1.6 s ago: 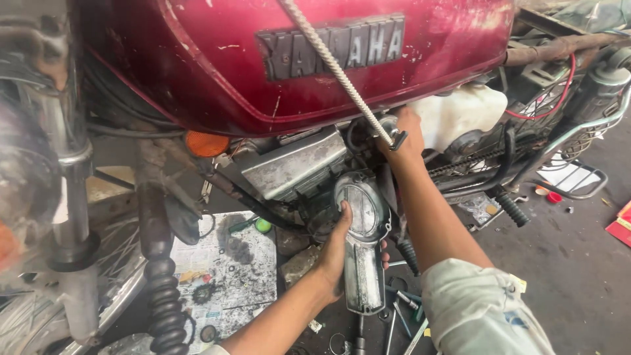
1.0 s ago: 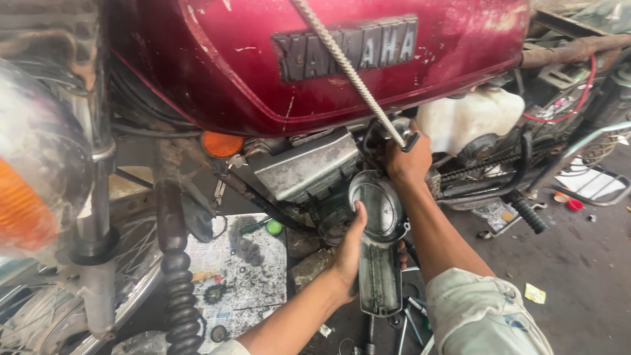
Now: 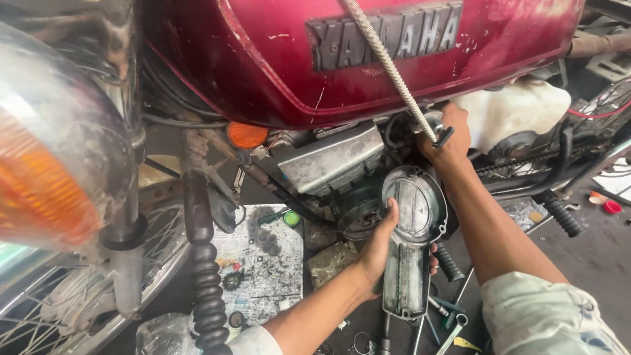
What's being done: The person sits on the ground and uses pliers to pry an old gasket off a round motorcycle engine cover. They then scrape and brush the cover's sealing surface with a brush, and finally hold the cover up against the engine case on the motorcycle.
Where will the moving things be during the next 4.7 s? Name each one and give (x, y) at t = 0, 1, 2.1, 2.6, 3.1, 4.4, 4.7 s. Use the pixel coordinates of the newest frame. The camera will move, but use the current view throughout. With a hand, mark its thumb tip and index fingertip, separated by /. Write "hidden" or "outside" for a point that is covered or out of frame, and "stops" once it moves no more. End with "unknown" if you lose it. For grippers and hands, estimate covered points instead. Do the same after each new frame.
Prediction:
silver metal engine cover: (410, 240) (407, 236) (411, 240) (410, 238) (410, 262) (359, 252) (388, 261)
left hand: (388, 198)/(433, 234) (385, 194)/(431, 233) (391, 195)/(436, 234) (386, 195)/(434, 233) (394, 216)/(442, 258) (343, 238)/(341, 243) (374, 257)/(382, 273)
right hand: (421, 131)/(442, 118) (421, 121)/(435, 95) (423, 120)/(428, 119) (425, 123)/(436, 120) (573, 204)/(533, 209) (385, 309)/(368, 280) (379, 293)/(371, 272)

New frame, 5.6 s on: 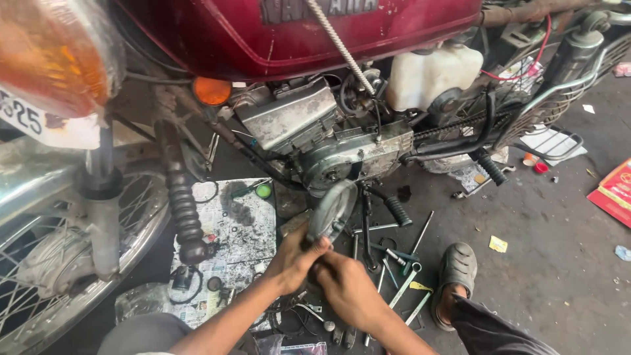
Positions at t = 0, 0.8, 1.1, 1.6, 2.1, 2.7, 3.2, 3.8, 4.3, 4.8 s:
silver metal engine cover: (321, 235) (325, 241) (326, 235) (327, 232) (330, 235) (306, 251) (318, 240) (307, 239) (321, 234) (327, 257)
dark dirty rag: (320, 276) (340, 252) (335, 287) (332, 270) (341, 243) (363, 277) (337, 255) (371, 243) (332, 312) (339, 234)
left hand: (325, 240)/(329, 221) (326, 253)/(318, 225) (326, 249)/(326, 227) (328, 255)/(326, 218) (333, 256)/(325, 216) (294, 228)/(309, 241) (314, 249)/(326, 237) (294, 221)/(321, 238) (319, 242)/(324, 227) (311, 234)/(344, 250)
right hand: (323, 272)/(321, 258) (350, 278)/(334, 237) (350, 257)/(340, 240) (332, 275)/(328, 244) (337, 264)/(337, 232) (397, 217)/(400, 199) (348, 251)/(341, 227) (363, 232)/(374, 222) (335, 265)/(327, 243) (346, 233)/(351, 205)

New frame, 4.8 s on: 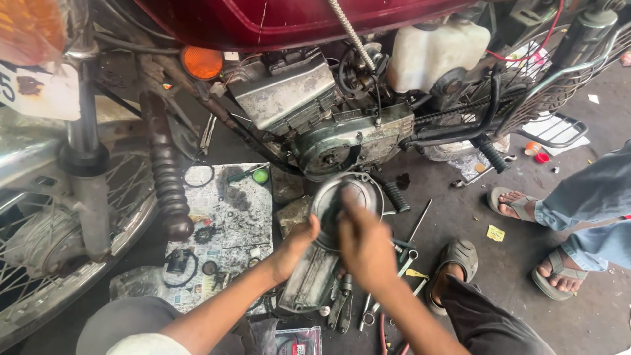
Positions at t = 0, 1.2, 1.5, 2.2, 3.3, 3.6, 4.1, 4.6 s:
silver metal engine cover: (327, 242) (326, 224) (319, 219) (329, 219) (309, 190) (326, 190) (314, 195) (323, 196)
dark dirty rag: (341, 219) (306, 287) (331, 241) (296, 311) (291, 291) (323, 242) (345, 249) (328, 263)
left hand: (312, 217)/(346, 235) (291, 199)/(337, 219) (289, 193)/(337, 218) (297, 187)/(343, 210) (290, 177)/(326, 188) (308, 183)/(314, 205) (287, 180)/(328, 187) (308, 192)/(327, 196)
right hand: (348, 218)/(354, 190) (325, 233)/(312, 217) (330, 235)/(315, 220) (301, 302)/(281, 266) (307, 291)/(296, 248) (338, 230)/(339, 203) (355, 227)/(368, 215) (329, 251)/(326, 217)

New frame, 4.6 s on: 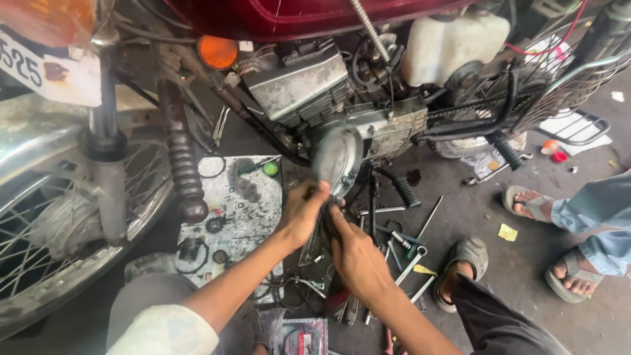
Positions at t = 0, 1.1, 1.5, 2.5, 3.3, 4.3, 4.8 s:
silver metal engine cover: (330, 184) (328, 181) (331, 178) (329, 224) (333, 224) (338, 216) (355, 211)
dark dirty rag: (335, 251) (351, 257) (336, 269) (327, 275) (327, 262) (339, 223) (349, 205)
left hand: (315, 180)/(334, 185) (294, 167)/(342, 168) (310, 183)/(340, 176) (334, 197)/(338, 204) (341, 192)/(351, 222) (326, 174)/(345, 190) (326, 188)/(333, 187)
right hand: (335, 240)/(333, 205) (364, 226)/(368, 210) (331, 255)/(333, 217) (322, 277)/(308, 237) (331, 284)/(305, 249) (338, 244)/(329, 212) (354, 209)/(346, 211)

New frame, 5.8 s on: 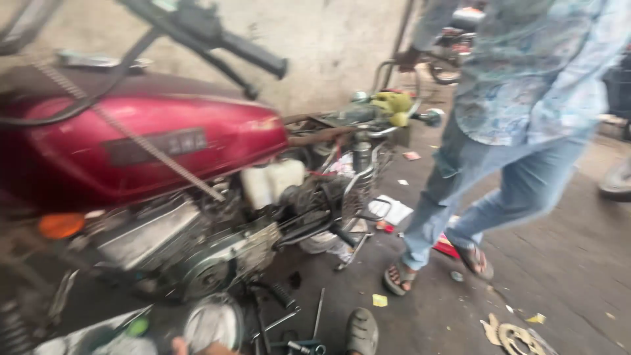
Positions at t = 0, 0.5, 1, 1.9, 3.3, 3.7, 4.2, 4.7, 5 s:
silver metal engine cover: hidden hidden (228, 336) outside outside outside outside outside outside
dark dirty rag: hidden hidden hidden outside outside outside outside (302, 325) (261, 338)

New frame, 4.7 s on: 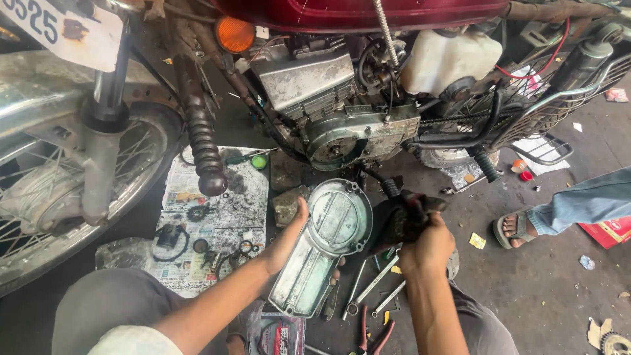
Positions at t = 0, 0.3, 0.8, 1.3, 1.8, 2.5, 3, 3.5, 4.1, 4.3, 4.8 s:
silver metal engine cover: (321, 245) (325, 250) (321, 260) (325, 255) (315, 262) (318, 248) (327, 272) (331, 274) (337, 259) (350, 254) (347, 246)
dark dirty rag: (406, 221) (373, 215) (341, 233) (363, 223) (344, 242) (400, 236) (354, 223) (353, 225) (352, 231) (369, 223) (374, 224)
left hand: (298, 197)/(350, 228) (311, 210)/(336, 214) (325, 213)/(333, 213) (322, 215)/(351, 254) (327, 217)/(349, 244) (311, 209)/(347, 237) (328, 223)/(358, 267) (336, 233)/(348, 267) (339, 236)/(336, 248) (347, 230)/(352, 252) (339, 207)/(367, 250)
right hand: (439, 209)/(427, 201) (384, 209)/(378, 213) (350, 224)/(352, 210) (361, 217)/(369, 208) (345, 249)/(341, 227) (427, 222)/(429, 217) (370, 211)/(367, 198) (363, 209)/(364, 211) (364, 210)/(360, 205) (382, 216)/(377, 201) (377, 203)/(386, 190)

